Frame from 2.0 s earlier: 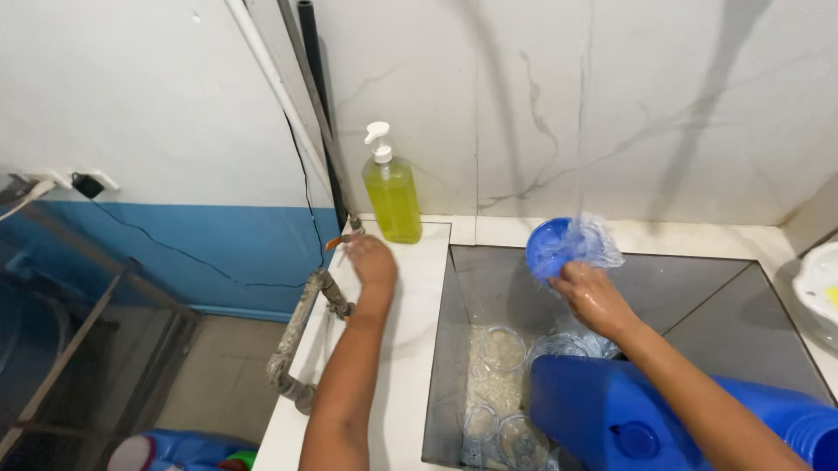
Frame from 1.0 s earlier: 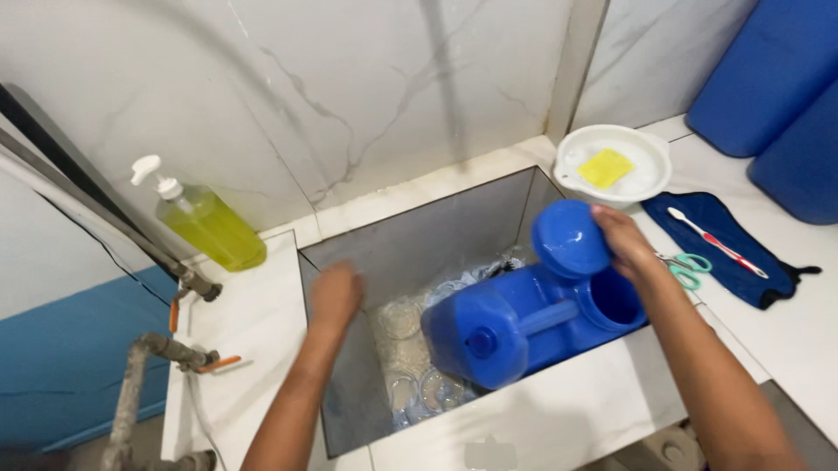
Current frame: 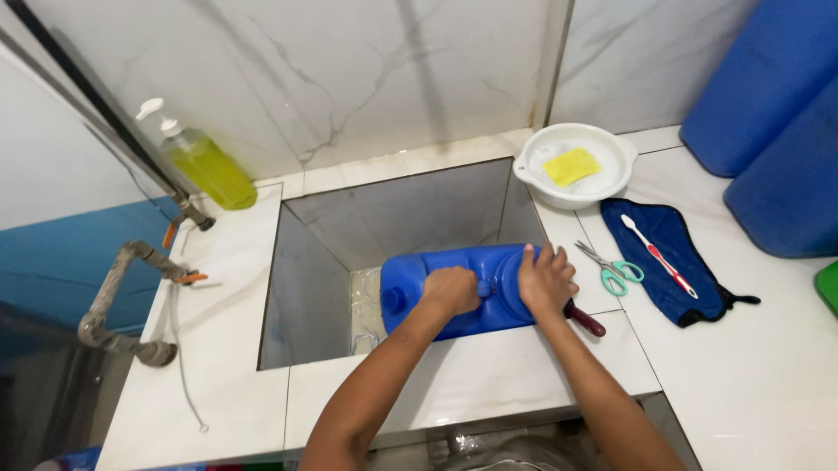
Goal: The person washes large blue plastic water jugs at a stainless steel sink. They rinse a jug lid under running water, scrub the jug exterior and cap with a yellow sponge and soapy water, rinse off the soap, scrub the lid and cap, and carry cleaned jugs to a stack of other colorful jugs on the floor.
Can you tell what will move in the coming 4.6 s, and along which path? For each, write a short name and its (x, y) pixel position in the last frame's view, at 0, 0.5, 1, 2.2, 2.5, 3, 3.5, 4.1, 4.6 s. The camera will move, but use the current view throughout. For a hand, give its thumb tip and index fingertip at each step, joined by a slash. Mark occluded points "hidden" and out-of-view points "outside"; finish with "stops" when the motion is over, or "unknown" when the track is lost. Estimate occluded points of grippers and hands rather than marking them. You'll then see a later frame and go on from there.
dark blue water jug: (456, 292) (386, 255) outside outside outside outside outside outside hidden
plain blue jug lid: (530, 283) (369, 184) outside outside outside outside outside outside hidden
left hand: (470, 299)/(466, 294) (339, 263)/(332, 254) outside outside outside outside outside outside outside
right hand: (525, 253)/(547, 244) (502, 218)/(499, 201) (244, 318)/(232, 302) outside outside outside outside outside (515, 279)/(509, 272)

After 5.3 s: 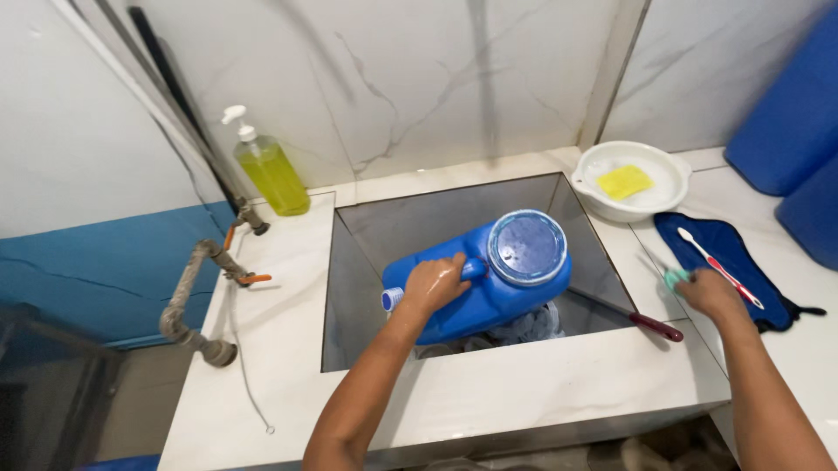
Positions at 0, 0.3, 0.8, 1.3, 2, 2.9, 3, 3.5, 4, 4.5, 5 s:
bright blue water jug: (474, 285) (498, 305) (499, 313) (496, 312) (495, 312) (459, 281) (454, 279) (457, 276) (466, 276) (466, 276) (446, 281)
scuffed blue jug lid: (526, 246) (559, 287) (564, 296) (566, 301) (565, 302) (408, 211) (397, 216) (406, 207) (422, 201) (420, 202) (398, 234)
teal-handled scissors: (668, 272) (587, 281) (585, 291) (584, 264) (562, 247) (560, 275) (542, 288) (522, 277) (519, 249) (512, 243) (534, 250)
large clear plastic seal ring: (526, 280) (554, 318) (560, 328) (568, 333) (565, 333) hidden hidden hidden hidden hidden hidden
small white plastic spout seal: (392, 300) (428, 313) (432, 317) (431, 320) (429, 321) (486, 283) (489, 267) (497, 258) (505, 271) (504, 269) (516, 237)
left hand: (469, 283)/(457, 267) (505, 312)/(497, 294) (508, 314)/(502, 305) (505, 314)/(499, 307) (505, 320)/(498, 311) (456, 233)/(454, 238) (449, 226)/(450, 229) (454, 218)/(455, 222) (471, 222)/(471, 226) (468, 222)/(467, 225) (447, 221)/(459, 227)
right hand: (670, 284)/(684, 285) (587, 288)/(586, 306) (595, 276)/(593, 308) (570, 267)/(584, 273) (562, 258)/(572, 252) (551, 266)/(548, 289) (541, 282)/(540, 312) (521, 276)/(518, 305) (522, 264)/(522, 246) (510, 252)/(514, 241) (534, 258)/(543, 247)

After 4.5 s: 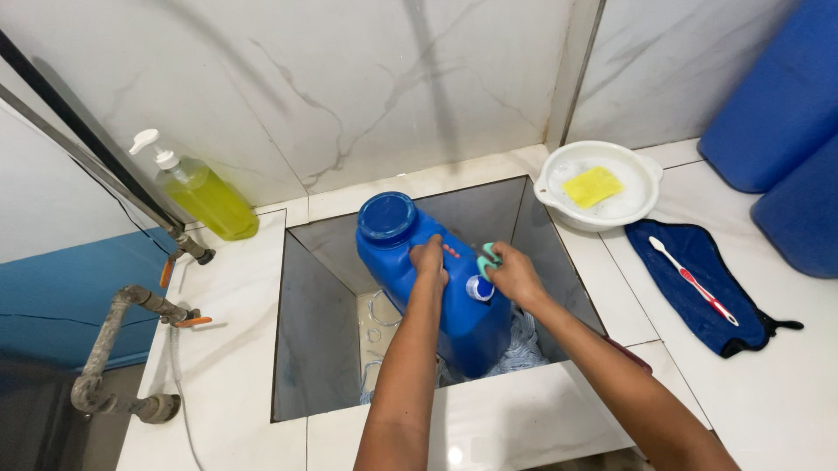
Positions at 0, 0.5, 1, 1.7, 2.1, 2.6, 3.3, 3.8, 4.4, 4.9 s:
bright blue water jug: (443, 288) (422, 294) (422, 293) (423, 292) (429, 293) (422, 296) (427, 296) (426, 298) (445, 294) (447, 296)
scuffed blue jug lid: (386, 216) (363, 254) (359, 250) (365, 246) (370, 240) (342, 243) (352, 238) (386, 219) (468, 224) (489, 221)
teal-handled scissors: (486, 262) (512, 265) (507, 259) (475, 271) (493, 225) (543, 264) (481, 252) (572, 260) (622, 290) (622, 290)
yellow sponge: (592, 186) (592, 186) (592, 186) (592, 186) (592, 186) (592, 186) (592, 186) (592, 186) (589, 173) (440, 215)
small white plastic spout seal: (479, 288) (490, 254) (482, 258) (481, 254) (475, 238) hidden hidden hidden hidden hidden
left hand: (440, 233)/(439, 236) (417, 234)/(431, 240) (417, 234)/(429, 240) (407, 232)/(425, 238) (418, 236)/(429, 240) (384, 236)/(397, 241) (396, 240)/(407, 248) (407, 267)/(405, 273) (447, 273)/(426, 262) (458, 275)/(439, 269)
right hand: (486, 268)/(490, 255) (512, 271)/(521, 258) (503, 270)/(507, 255) (480, 285)/(479, 274) (482, 226)/(483, 223) (542, 276)/(546, 273) (478, 254)/(477, 249) (569, 272)/(590, 263) (555, 184)/(583, 169) (459, 236)/(443, 217)

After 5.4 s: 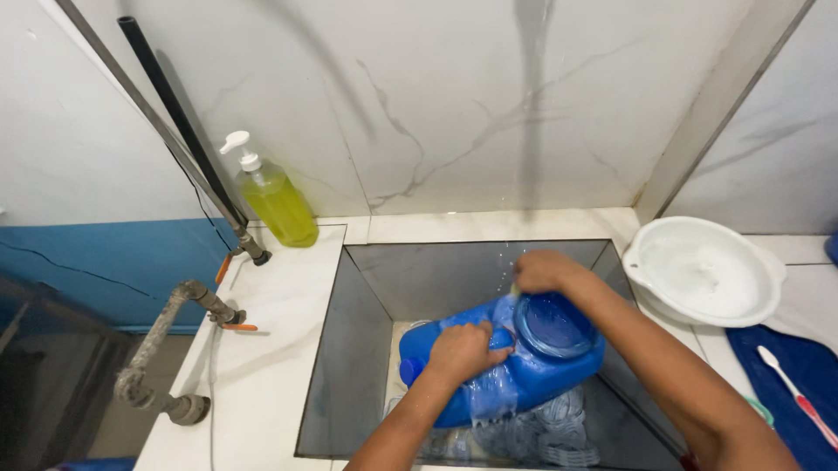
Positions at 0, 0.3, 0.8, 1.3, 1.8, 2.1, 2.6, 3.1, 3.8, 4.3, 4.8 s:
bright blue water jug: (498, 364) (476, 364) (462, 346) (438, 361) (434, 367) (447, 364) (461, 357) (486, 352) (458, 368) (469, 362) (446, 369)
scuffed blue jug lid: (555, 323) (511, 303) (433, 269) (380, 287) (370, 296) (397, 285) (440, 281) (512, 331) (394, 391) (379, 369) (379, 408)
yellow sponge: (519, 284) (515, 260) (495, 319) (475, 376) (488, 358) (464, 266) (468, 256) (512, 289) (485, 266) (475, 282) (453, 289)
left hand: (513, 351)/(485, 337) (478, 345)/(451, 336) (428, 316)/(408, 326) (386, 320)/(371, 334) (376, 330)/(357, 342) (394, 325)/(377, 333) (412, 318)/(409, 324) (456, 298)/(449, 299) (446, 317)/(431, 293) (467, 346)/(458, 319) (405, 311)/(393, 311)
right hand: (510, 297)/(513, 295) (521, 262)/(509, 262) (433, 368)/(425, 351) (471, 370)/(466, 361) (479, 363)/(484, 353) (469, 277)/(469, 266) (476, 261)/(473, 248) (526, 288)/(514, 294) (455, 262)/(461, 273) (491, 268)/(480, 267) (457, 303)/(460, 280)

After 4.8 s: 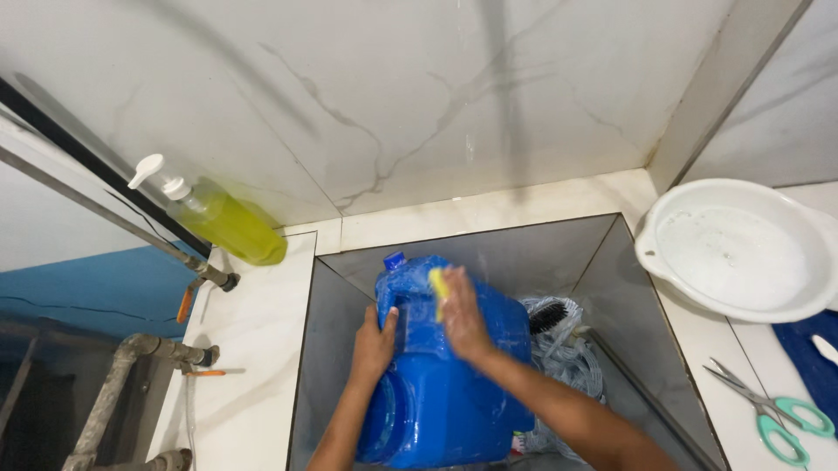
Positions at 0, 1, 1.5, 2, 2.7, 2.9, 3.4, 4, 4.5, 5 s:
bright blue water jug: (445, 366) (471, 351) (483, 349) (496, 310) (476, 332) (472, 341) (450, 349) (471, 336) (487, 336) (458, 339)
scuffed blue jug lid: (377, 419) (463, 332) (509, 265) (550, 263) (502, 268) (476, 268) (392, 270) (476, 253) (526, 257) (455, 253)
yellow sponge: (439, 284) (578, 269) (713, 236) stops
orange valve lever: (185, 304) (185, 304) (185, 304) (184, 290) (172, 291) stops
left hand: (393, 310)/(382, 309) (418, 277)/(398, 263) (471, 293)/(463, 298) (217, 267)/(209, 276) (248, 253)/(210, 252) (445, 325)/(425, 312) (405, 328)/(391, 329) (439, 272)/(417, 251) (453, 282)/(450, 255) (422, 302)/(408, 291)
right hand: (446, 298)/(448, 270) (598, 275)/(597, 258) (484, 251)/(485, 219) (517, 253)/(532, 233) (469, 251)/(481, 236) (440, 226)/(448, 221) (417, 226)/(418, 233) (409, 220)/(406, 230) (414, 228)/(408, 235) (413, 229)/(413, 239)

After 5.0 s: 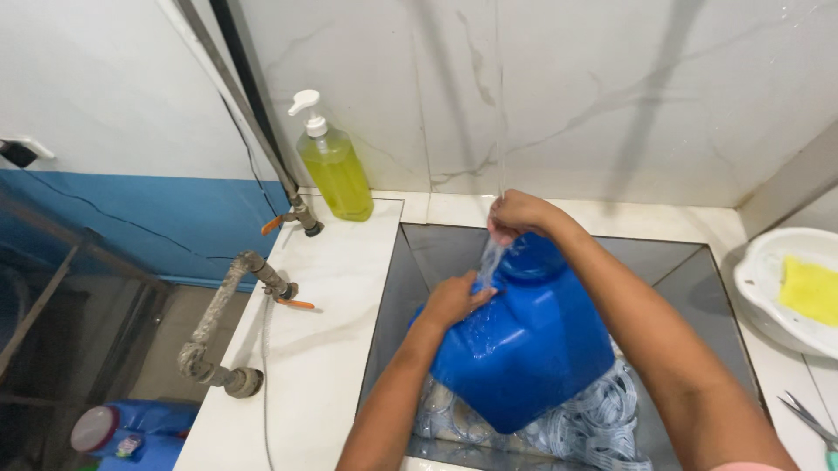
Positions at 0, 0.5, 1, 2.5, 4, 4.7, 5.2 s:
bright blue water jug: (517, 334) (499, 360) (541, 347) (532, 364) (509, 345) (527, 338) (537, 336)
scuffed blue jug lid: (532, 251) (446, 271) (579, 252) (471, 232) (342, 344) stops
left hand: (491, 290)/(474, 279) (441, 317)/(428, 329) (548, 306)/(521, 294) (513, 359)/(512, 339) (478, 295)/(458, 301) (502, 276)/(481, 266) (323, 226)/(331, 229)
right hand: (496, 221)/(493, 230) (488, 222)/(485, 229) (527, 265)/(544, 229) (494, 192)/(487, 198) (495, 217)/(490, 225) (492, 199)/(488, 210) (533, 293)/(556, 298)

